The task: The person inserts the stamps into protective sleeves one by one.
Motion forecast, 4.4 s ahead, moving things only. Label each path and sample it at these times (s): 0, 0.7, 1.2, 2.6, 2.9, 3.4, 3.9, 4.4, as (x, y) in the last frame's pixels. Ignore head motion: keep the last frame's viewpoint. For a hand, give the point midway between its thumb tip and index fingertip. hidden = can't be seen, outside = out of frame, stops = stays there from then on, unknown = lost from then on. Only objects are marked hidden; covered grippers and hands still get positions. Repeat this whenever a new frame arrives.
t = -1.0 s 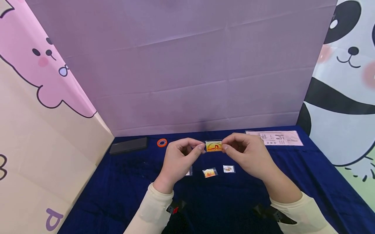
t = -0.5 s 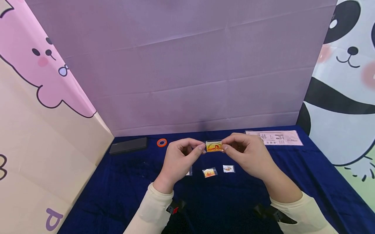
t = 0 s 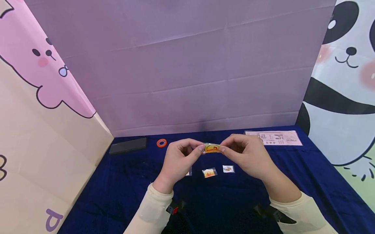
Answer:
yellow stamp in a clear sleeve: (212, 148) (212, 147) (214, 148) (238, 156) (242, 158) (245, 164) (249, 167) (252, 170)
left hand: (211, 147) (211, 146) (213, 146) (237, 152) (242, 154) (245, 158) (249, 162) (252, 165)
right hand: (227, 147) (227, 145) (228, 146) (267, 131) (267, 133) (266, 140) (265, 146) (264, 149)

